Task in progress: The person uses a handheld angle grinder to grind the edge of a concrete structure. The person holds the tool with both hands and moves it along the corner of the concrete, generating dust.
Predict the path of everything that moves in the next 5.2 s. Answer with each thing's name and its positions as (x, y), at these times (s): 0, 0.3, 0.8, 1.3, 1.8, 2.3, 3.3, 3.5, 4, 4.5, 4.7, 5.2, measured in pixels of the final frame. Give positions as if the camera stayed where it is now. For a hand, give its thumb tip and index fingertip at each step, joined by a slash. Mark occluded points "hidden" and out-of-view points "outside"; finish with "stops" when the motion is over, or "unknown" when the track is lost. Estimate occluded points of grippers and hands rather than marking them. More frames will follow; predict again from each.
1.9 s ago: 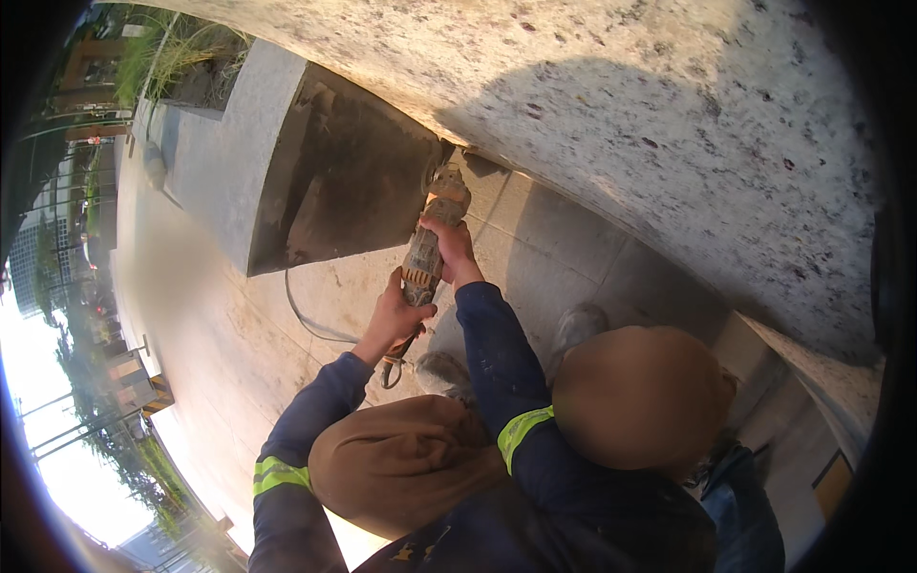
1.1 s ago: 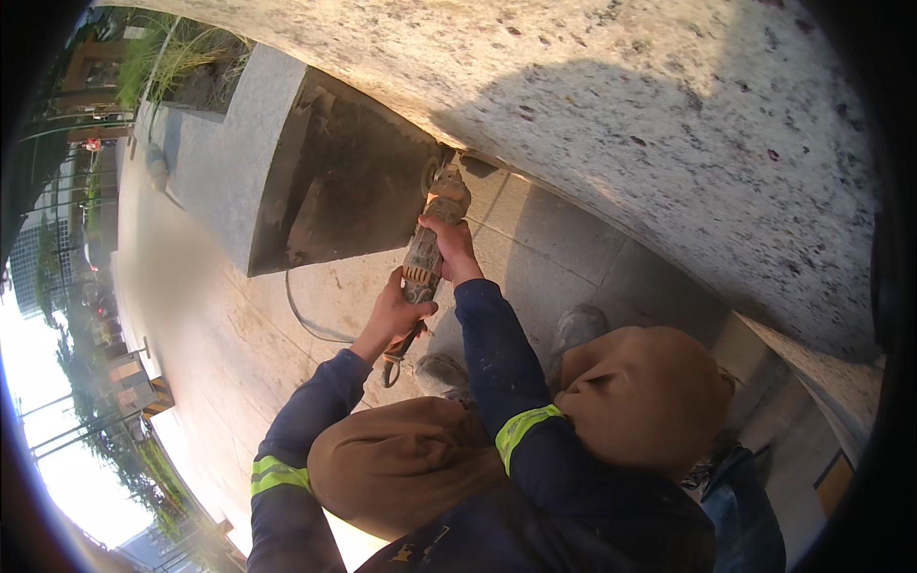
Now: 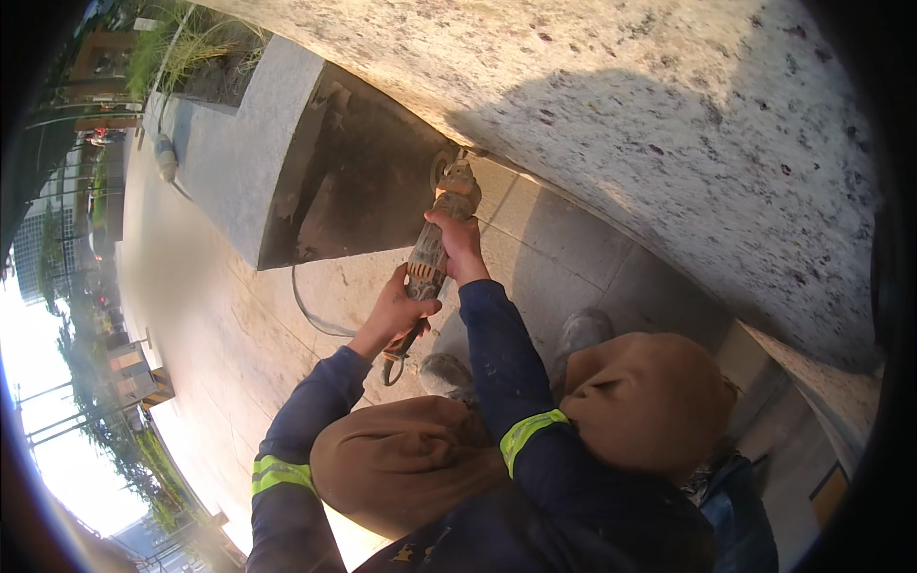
dusty orange angle grinder: (437, 236) (435, 232) (431, 236) (431, 238) (430, 239) (434, 239) (429, 240) (429, 238) (439, 261) (435, 265) (440, 272) (438, 277)
right hand: (429, 211)/(437, 212) (427, 208)/(439, 208) (425, 209)/(447, 211) (422, 213)/(448, 212) (420, 217)/(452, 214) (422, 216)/(454, 215) (421, 215)/(452, 214) (421, 214)/(452, 212) (440, 234)/(444, 233) (438, 239)/(440, 235) (447, 250)/(441, 246) (442, 251)/(442, 248)

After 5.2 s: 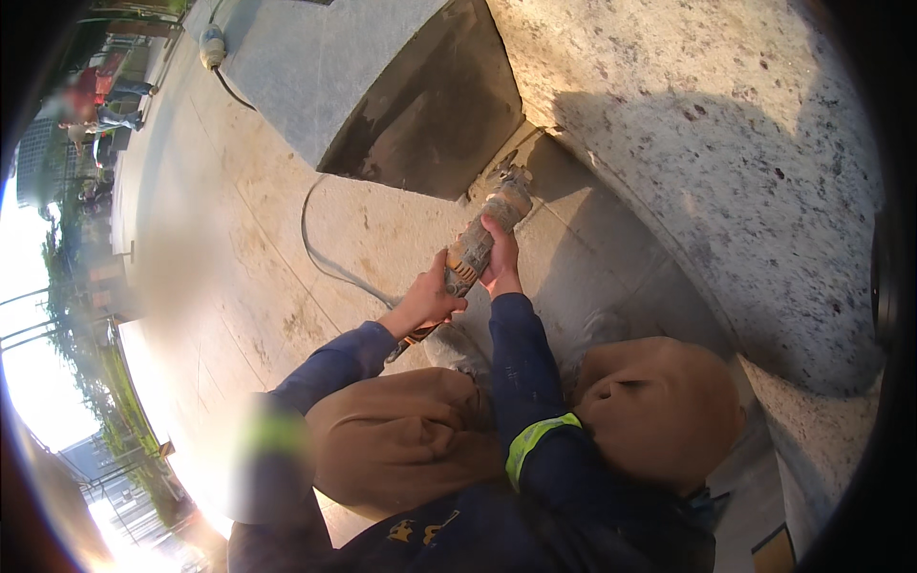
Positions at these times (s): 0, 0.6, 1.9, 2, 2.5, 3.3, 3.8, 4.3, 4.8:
right hand: (488, 217)/(486, 215) (476, 210)/(485, 210) (472, 208)/(483, 209) stops

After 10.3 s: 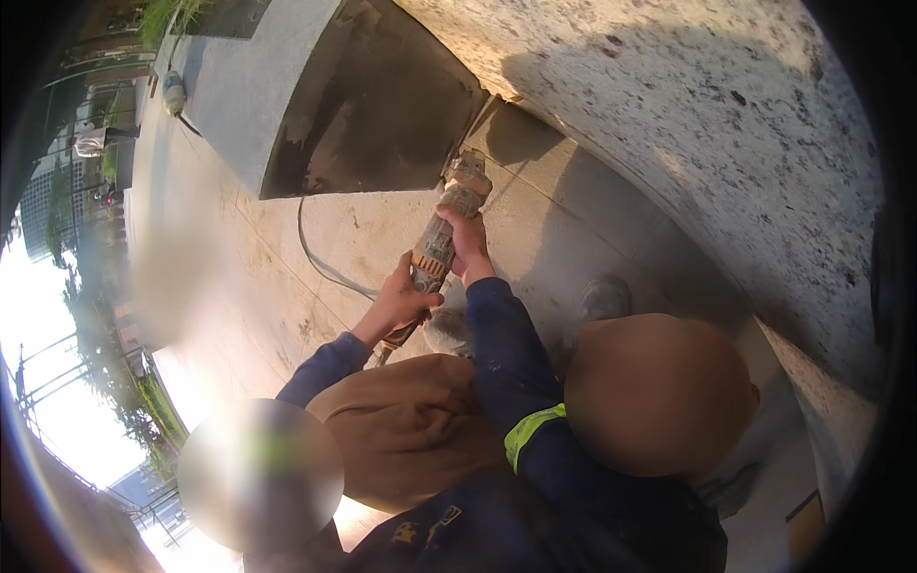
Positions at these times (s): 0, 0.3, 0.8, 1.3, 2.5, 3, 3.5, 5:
dusty orange angle grinder: (443, 231) (447, 235) (438, 229) (433, 233) (429, 231) (424, 236) (423, 237) (418, 243)
left hand: (438, 299)/(419, 258) (439, 301)/(416, 254) (436, 295)/(413, 251) (434, 298)/(415, 259) (427, 298)/(412, 260) (425, 302)/(409, 263) (425, 302)/(408, 265) (418, 308)/(402, 271)
right hand: (436, 207)/(449, 204) (445, 210)/(455, 204) (436, 203)/(445, 200) (429, 208)/(438, 205) (421, 207)/(437, 205) (417, 212)/(435, 211) (415, 213)/(432, 212) (409, 221)/(426, 217)

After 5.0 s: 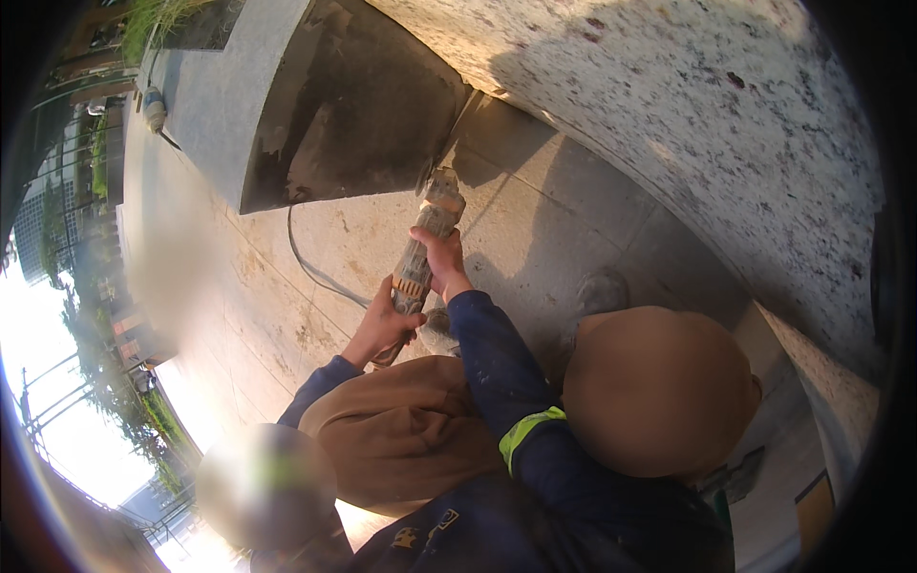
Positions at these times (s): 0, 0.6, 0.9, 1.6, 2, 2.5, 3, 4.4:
dusty orange angle grinder: (423, 252) (421, 253) (418, 254) (424, 267) (419, 271) (413, 264) stops
right hand: (413, 229)/(431, 225) (412, 228)/(429, 224) (410, 230)/(427, 228) (419, 247)/(435, 237) (412, 251)/(430, 240) (405, 242)/(425, 235) (402, 243)/(422, 238) (403, 235)/(421, 231)

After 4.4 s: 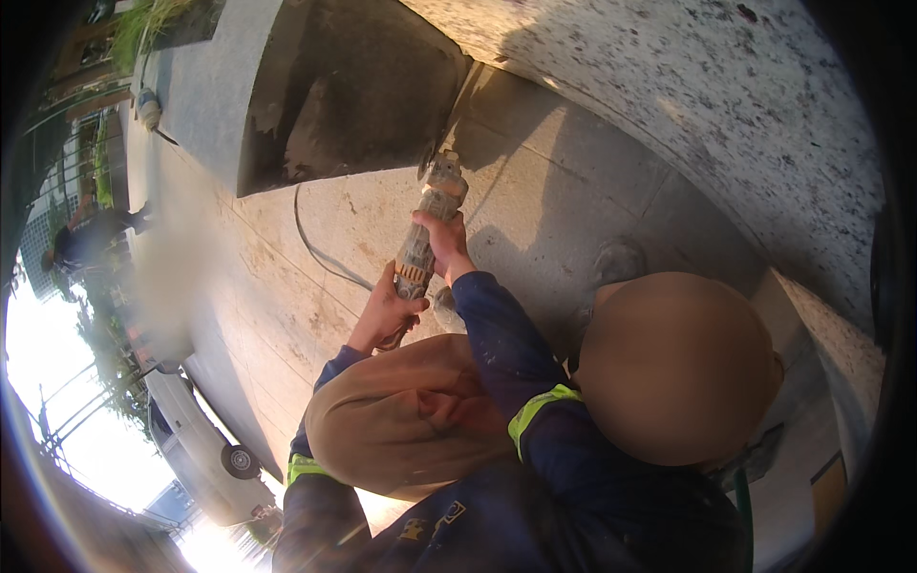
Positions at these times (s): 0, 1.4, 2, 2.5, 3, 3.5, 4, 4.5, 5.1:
dusty orange angle grinder: (424, 236) (425, 232) (426, 225) (429, 220) (432, 213) (431, 209) (415, 239) (418, 257) (417, 252)
left hand: (427, 305)/(411, 266) (429, 301)/(413, 265) (430, 295)/(414, 258) (431, 290)/(417, 257) (435, 282)/(422, 249) (434, 278)/(420, 245) (412, 314)/(398, 270) (418, 327)/(408, 288) (420, 320)/(404, 282)
right hand: (416, 213)/(434, 209) (414, 209)/(436, 204) (417, 201)/(439, 197) (419, 197)/(442, 193) (422, 189)/(446, 187) (422, 183)/(446, 184) (404, 218)/(431, 212) (408, 237)/(435, 232) (407, 231)/(431, 228)

